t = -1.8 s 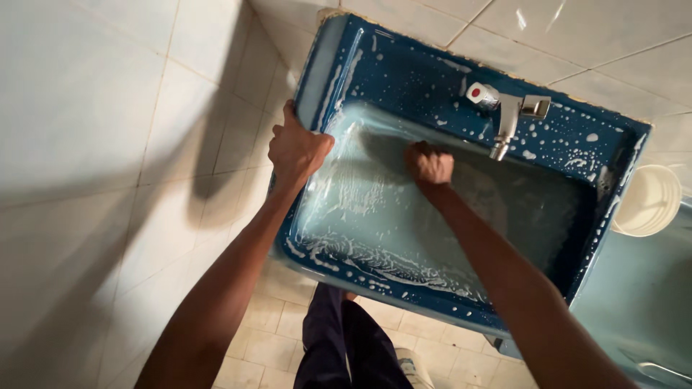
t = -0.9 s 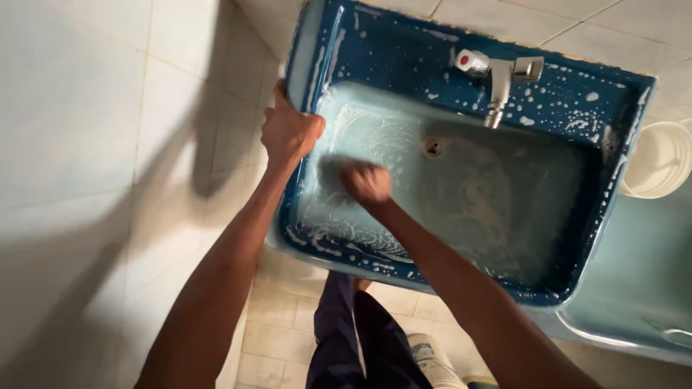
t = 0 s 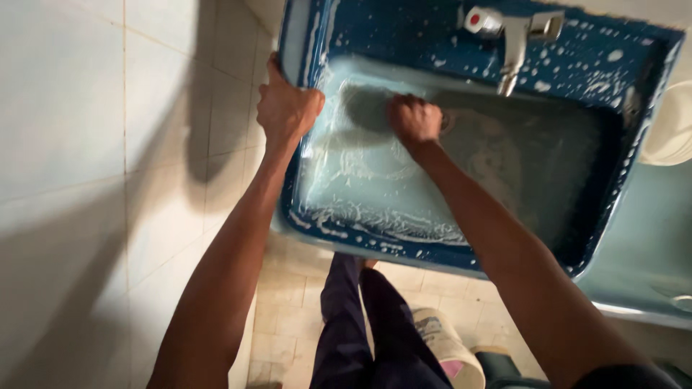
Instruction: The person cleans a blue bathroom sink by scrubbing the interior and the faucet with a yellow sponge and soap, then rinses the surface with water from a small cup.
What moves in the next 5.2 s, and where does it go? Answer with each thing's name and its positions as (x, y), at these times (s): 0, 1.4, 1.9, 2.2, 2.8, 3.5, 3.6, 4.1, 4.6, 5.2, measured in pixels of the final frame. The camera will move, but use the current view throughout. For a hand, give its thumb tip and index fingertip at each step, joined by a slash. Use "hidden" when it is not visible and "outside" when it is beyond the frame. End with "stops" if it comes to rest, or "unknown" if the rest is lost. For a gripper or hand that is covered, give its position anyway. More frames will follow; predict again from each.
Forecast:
yellow scrub brush: (400, 110) (418, 163) (358, 171) (393, 150) (396, 144) (389, 135) (367, 144) (454, 119) (469, 120) (463, 118)
left hand: (313, 100)/(269, 52) (308, 119)/(268, 80) (308, 129)/(270, 91) (309, 130)/(267, 91) (308, 130)/(265, 90) (312, 132)/(270, 93) (312, 135)/(272, 97) (313, 137)/(273, 100) (317, 137)/(276, 98) (316, 142)/(276, 101)
right hand: (395, 104)/(401, 114) (412, 161)/(419, 171) (355, 167)/(362, 175) (394, 147)/(397, 158) (395, 145)/(398, 153) (391, 136)/(395, 142) (363, 140)/(365, 141) (452, 114)/(452, 120) (464, 118)/(464, 123) (458, 117)/(458, 118)

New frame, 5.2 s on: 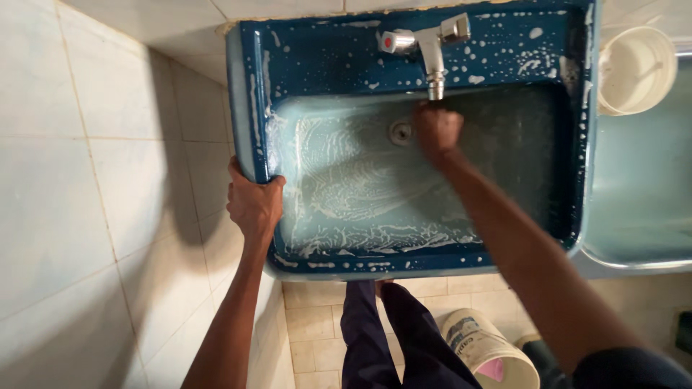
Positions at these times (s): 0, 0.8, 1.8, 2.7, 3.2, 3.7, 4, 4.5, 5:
yellow scrub brush: (428, 115) (387, 130) (373, 164) (469, 195) (444, 187) (471, 183) (499, 182) (472, 172) (494, 141)
left hand: (282, 184)/(235, 158) (281, 181)/(235, 158) (275, 177)/(235, 156) (461, 211)/(462, 189) (449, 187)/(448, 185) (481, 180)/(473, 176) (512, 177)/(501, 175) (478, 172)/(474, 169) (507, 138)/(493, 145)
right hand: (423, 115)/(423, 116) (381, 124)/(387, 130) (372, 162)/(376, 169) (552, 201)/(569, 182) (563, 212)/(616, 191) (567, 214)/(606, 185) (569, 215)/(604, 181) (569, 215)/(603, 179) (577, 209)/(604, 178)

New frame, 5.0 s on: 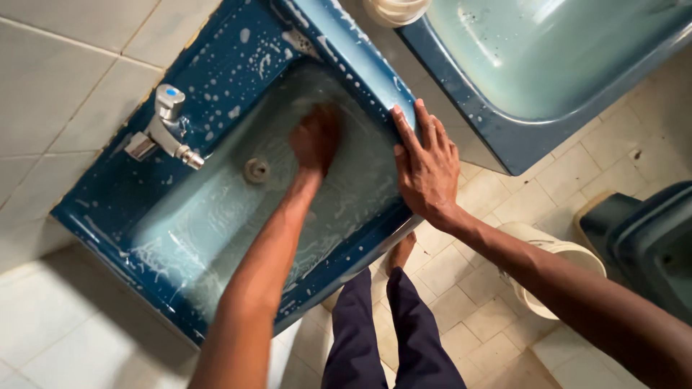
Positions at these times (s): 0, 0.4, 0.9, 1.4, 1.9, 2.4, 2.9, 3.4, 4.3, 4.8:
yellow scrub brush: (324, 119) (320, 96) (328, 93) (354, 112) (356, 112) (333, 87) (326, 80) (337, 78) (387, 149) (386, 148)
left hand: (332, 108)/(328, 121) (328, 82)/(326, 96) (329, 91)/(337, 98) (350, 99)/(354, 103) (346, 99)/(355, 104) (329, 69)/(342, 84) (332, 71)/(332, 85) (325, 73)/(341, 84) (385, 133)/(383, 149) (374, 134)/(380, 149)
right hand: (401, 151)/(397, 110) (406, 147)/(401, 108) (403, 143)/(402, 106) (403, 131)/(412, 93) (400, 129)/(409, 90) (402, 131)/(410, 93) (407, 129)/(409, 93) (407, 130)/(409, 95) (413, 126)/(411, 94) (418, 129)/(419, 104)

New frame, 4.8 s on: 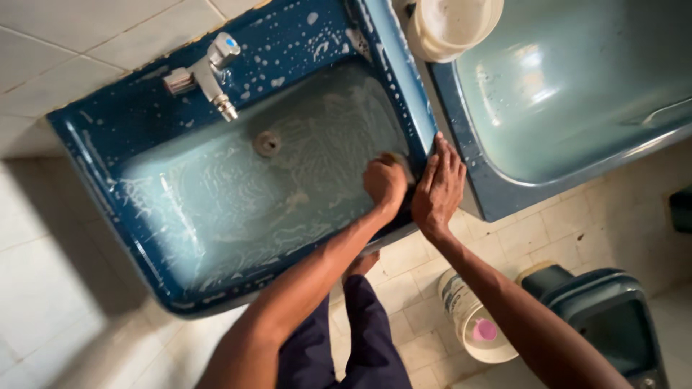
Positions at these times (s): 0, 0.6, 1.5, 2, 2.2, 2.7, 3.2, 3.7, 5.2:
yellow scrub brush: (393, 165) (388, 151) (384, 174) (352, 162) (351, 162) (349, 159) (335, 170) (353, 190) (341, 212)
left hand: (385, 150)/(386, 166) (383, 141)/(385, 153) (389, 170)/(382, 175) (361, 160)/(357, 166) (355, 159)/(353, 162) (349, 162)/(344, 169) (336, 167)/(332, 170) (357, 190)/(352, 195) (351, 199)/(337, 211)
right hand: (436, 155)/(441, 133) (433, 154)/(438, 129) (407, 160)/(437, 129) (406, 162)/(437, 124) (415, 167)/(427, 135) (402, 213)/(405, 207) (402, 209)/(405, 205) (400, 203)/(401, 200) (395, 198)/(394, 190)

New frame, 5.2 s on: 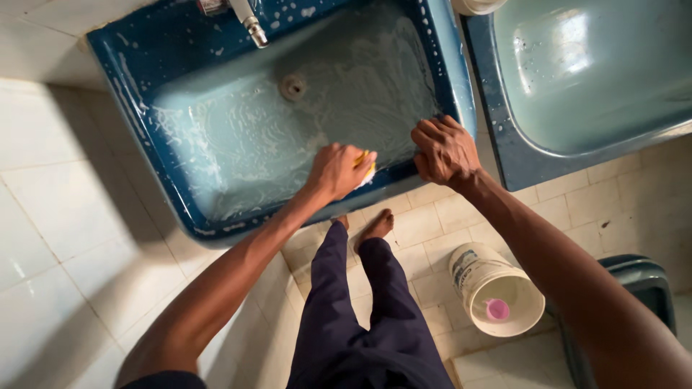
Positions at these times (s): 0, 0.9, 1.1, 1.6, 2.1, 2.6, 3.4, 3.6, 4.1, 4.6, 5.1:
yellow scrub brush: (364, 166) (349, 154) (366, 141) (385, 43) (385, 32) (393, 22) (386, 21) (320, 50) (347, 32) (355, 24) (351, 23)
left hand: (377, 154)/(360, 166) (356, 138)/(345, 158) (360, 124)/(358, 135) (382, 55)/(384, 42) (371, 34)/(379, 37) (376, 30)/(387, 33) (363, 32)/(372, 33) (316, 58)/(326, 54) (333, 42)/(342, 38) (341, 41)/(345, 36) (323, 40)/(333, 35)
right hand: (424, 156)/(424, 147) (429, 119)/(425, 115) (434, 55)/(410, 4) outside outside outside outside outside outside stops

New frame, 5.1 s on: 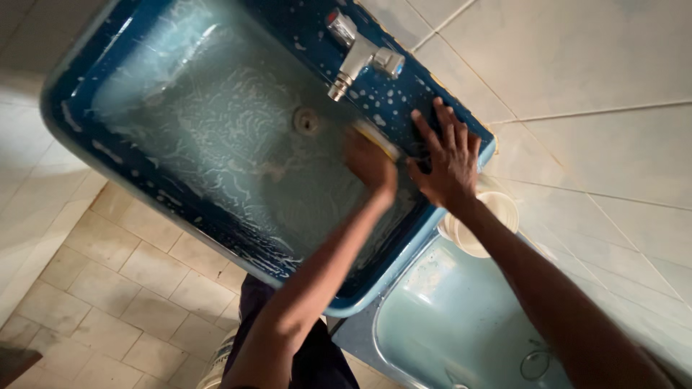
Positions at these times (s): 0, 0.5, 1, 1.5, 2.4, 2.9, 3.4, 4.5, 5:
yellow scrub brush: (375, 139) (336, 111) (331, 114) (306, 90) (254, 31) outside outside (354, 178) (438, 179)
left hand: (352, 121)/(359, 126) (318, 99)/(322, 99) (317, 100)/(318, 102) (296, 78)/(291, 77) (229, 8)/(242, 17) outside outside (377, 180)/(364, 158) (461, 186)/(456, 168)
right hand: (409, 165)/(416, 112) (366, 138)/(381, 65) (353, 135)/(367, 54) (353, 132)/(367, 50) (352, 124)/(368, 33) (348, 126)/(372, 35) (338, 118)/(381, 71) (360, 330)/(379, 314) (356, 298)/(374, 287)

